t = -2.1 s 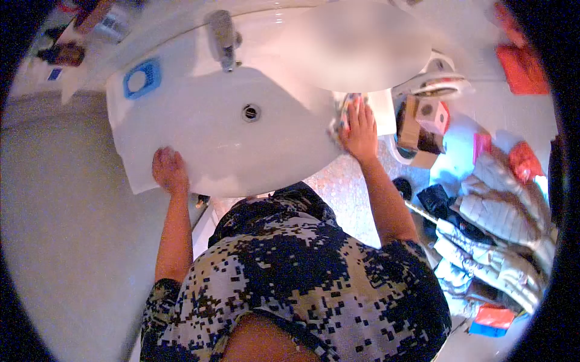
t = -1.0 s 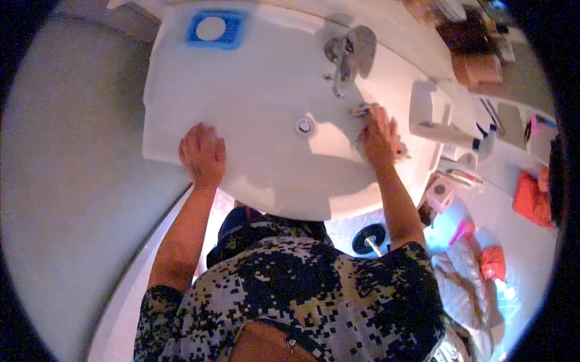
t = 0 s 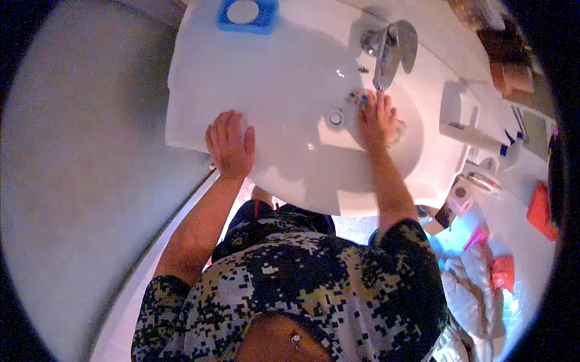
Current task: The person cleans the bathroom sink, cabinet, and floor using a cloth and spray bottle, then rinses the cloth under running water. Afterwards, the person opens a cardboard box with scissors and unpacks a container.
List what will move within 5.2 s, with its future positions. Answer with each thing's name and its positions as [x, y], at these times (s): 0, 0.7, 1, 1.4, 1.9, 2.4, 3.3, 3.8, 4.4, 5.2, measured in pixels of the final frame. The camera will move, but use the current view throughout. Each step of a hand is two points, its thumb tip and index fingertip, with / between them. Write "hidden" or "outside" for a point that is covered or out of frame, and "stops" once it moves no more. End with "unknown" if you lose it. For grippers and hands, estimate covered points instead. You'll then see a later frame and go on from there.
white cloth with colorful dots: [372, 114] [451, 176] [456, 183] [438, 139] [396, 74] [471, 111] [455, 168] [451, 171] [440, 198] [396, 215]
white spray bottle with blue nozzle: [476, 138] [476, 138] [476, 138] [478, 140] [367, 172] [366, 171] [391, 168] [395, 169] [395, 164] [387, 171]
left hand: [251, 130]/[238, 116] [283, 124]/[272, 107] [468, 190]/[487, 148] [486, 157]/[490, 138] [403, 188]/[397, 166] [395, 191]/[391, 170] [414, 190]/[413, 168] [416, 192]/[414, 169] [414, 185]/[412, 165] [402, 191]/[404, 171]
right hand: [365, 110]/[374, 94] [453, 187]/[462, 183] [441, 184]/[462, 181] [447, 136]/[461, 128] [385, 95]/[396, 72] [474, 114]/[483, 110] [457, 167]/[458, 166] [450, 171]/[447, 167] [443, 192]/[437, 192] [412, 202]/[402, 195]

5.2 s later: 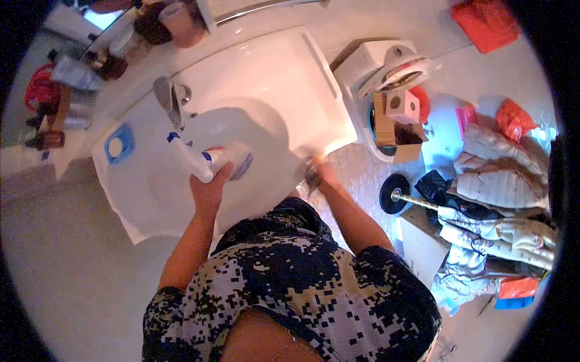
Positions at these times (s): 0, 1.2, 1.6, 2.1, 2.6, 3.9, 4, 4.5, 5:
white cloth with colorful dots: [313, 176] [260, 48] [264, 46] [269, 42] [274, 38] [253, 92] [230, 77] [174, 69] [172, 99]
white spray bottle with blue nozzle: [208, 162] [192, 198] [207, 153] [205, 153] [212, 110] [296, 51] stops
left hand: [230, 164]/[218, 150] [207, 191]/[192, 184] [220, 145]/[203, 134] [220, 145]/[204, 134] [235, 101]/[219, 95] [252, 103]/[235, 91] [207, 140]/[193, 134] [146, 205]/[134, 204] [147, 204]/[138, 204]
right hand: [313, 153]/[307, 155] [238, 53]/[257, 41] outside [277, 31]/[279, 23] [268, 51]/[261, 41] [255, 101]/[254, 86] [233, 69]/[233, 55] [166, 79]/[150, 78] [174, 91]/[161, 88]

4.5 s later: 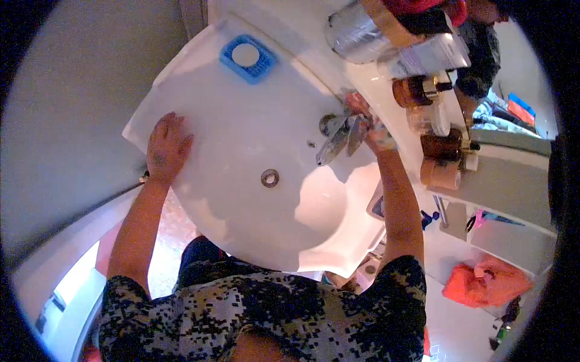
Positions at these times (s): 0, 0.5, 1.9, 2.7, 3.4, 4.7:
white cloth with colorful dots: [372, 127] [358, 152] [281, 48] [257, 9] [156, 76] [247, 238]
left hand: [188, 137]/[182, 119] [189, 137]/[182, 123] [192, 137]/[184, 125] [194, 139]/[186, 126] [185, 148]/[180, 135] [151, 165]/[142, 153]
right hand: [357, 117]/[354, 96] [367, 153]/[368, 137] [292, 61]/[284, 44] outside [141, 107]/[151, 102] [222, 248]/[217, 232]

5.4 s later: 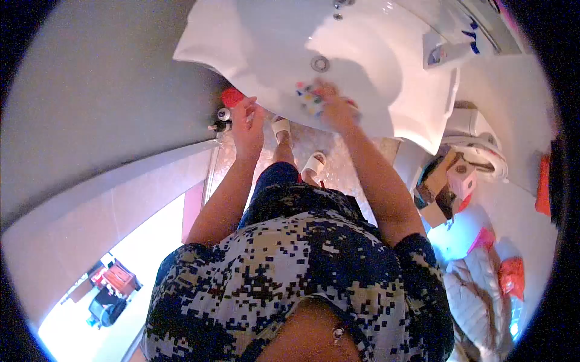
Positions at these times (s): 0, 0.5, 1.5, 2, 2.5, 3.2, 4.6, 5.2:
white cloth with colorful dots: [317, 100] [262, 134] [226, 75] [339, 132] [360, 134] [362, 126] [363, 117] [408, 113]
left hand: [259, 110]/[252, 99] [240, 123]/[258, 116] [224, 63]/[224, 60] [318, 113]/[335, 106] [356, 146]/[355, 144] [339, 119]/[349, 98] [338, 117]/[349, 96] [351, 126]/[364, 103]
right hand: [320, 106]/[316, 83] [273, 138]/[265, 108] [350, 108]/[352, 104] [351, 107]/[351, 101] [363, 139]/[354, 133] [369, 118]/[370, 116] [360, 107]/[360, 112] [397, 108]/[407, 104]

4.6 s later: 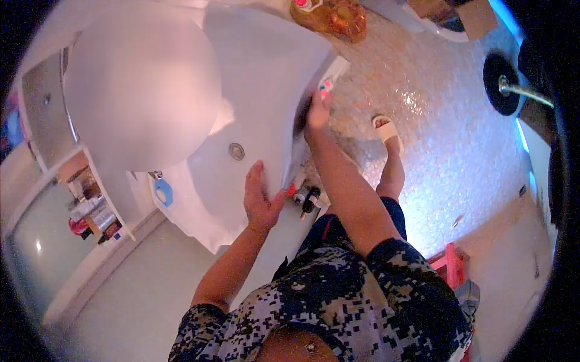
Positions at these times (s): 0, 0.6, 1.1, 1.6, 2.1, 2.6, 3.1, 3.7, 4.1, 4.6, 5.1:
white cloth with colorful dots: [324, 89] [265, 97] [304, 27] [268, 24] [280, 27] [259, 14] [311, 45] [341, 80] [322, 102] [326, 161] [336, 118]
left hand: [282, 189]/[257, 165] [288, 191]/[259, 163] [308, 114]/[259, 80] [308, 98]/[266, 72] [302, 105]/[261, 77] [284, 122]/[252, 105] [296, 98]/[259, 73] [301, 107]/[259, 76] [278, 207]/[246, 201] [310, 163]/[317, 158] [343, 116]/[331, 111]
right hand: [308, 94]/[319, 88] [258, 119]/[251, 96] [304, 14]/[295, 18] [262, 28]/[255, 25] [271, 32]/[265, 27] [247, 13]/[248, 16] [312, 45]/[308, 35] [307, 98]/[311, 94] [311, 107]/[312, 109] [325, 178]/[319, 168] [385, 61]/[382, 53]

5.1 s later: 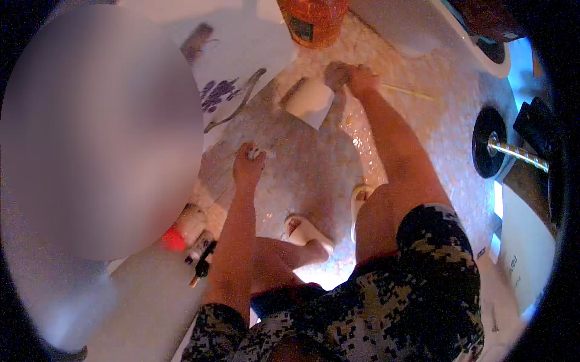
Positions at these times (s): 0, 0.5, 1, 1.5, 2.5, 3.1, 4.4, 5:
white cloth with colorful dots: [256, 154] [278, 145] [299, 137] [316, 131] [294, 142] [243, 182] [156, 156] [156, 198]
toilet brush with yellow handle: [386, 87] [393, 106] [383, 90] [350, 115] [425, 93] hidden hidden hidden
white toilet brush holder: [309, 101] [315, 106] [322, 110] [340, 140] [365, 95] hidden hidden hidden
white drawer with purple flowers: [198, 43] [198, 43] [198, 43] [198, 43] [198, 43] [198, 43] [218, 32] [279, 77]
left hand: [269, 153]/[251, 141] [309, 120]/[296, 108] [306, 117]/[298, 114] [319, 142]/[317, 136] [298, 141]/[290, 133] [237, 178]/[223, 164] [154, 170]/[134, 163] [164, 179]/[161, 164]
right hand: [356, 82]/[354, 70] [395, 107]/[394, 102] [387, 94]/[384, 84] [347, 131]/[345, 117] [405, 93]/[406, 91] [353, 45]/[340, 35] [146, 136]/[128, 124] [214, 204]/[206, 206]

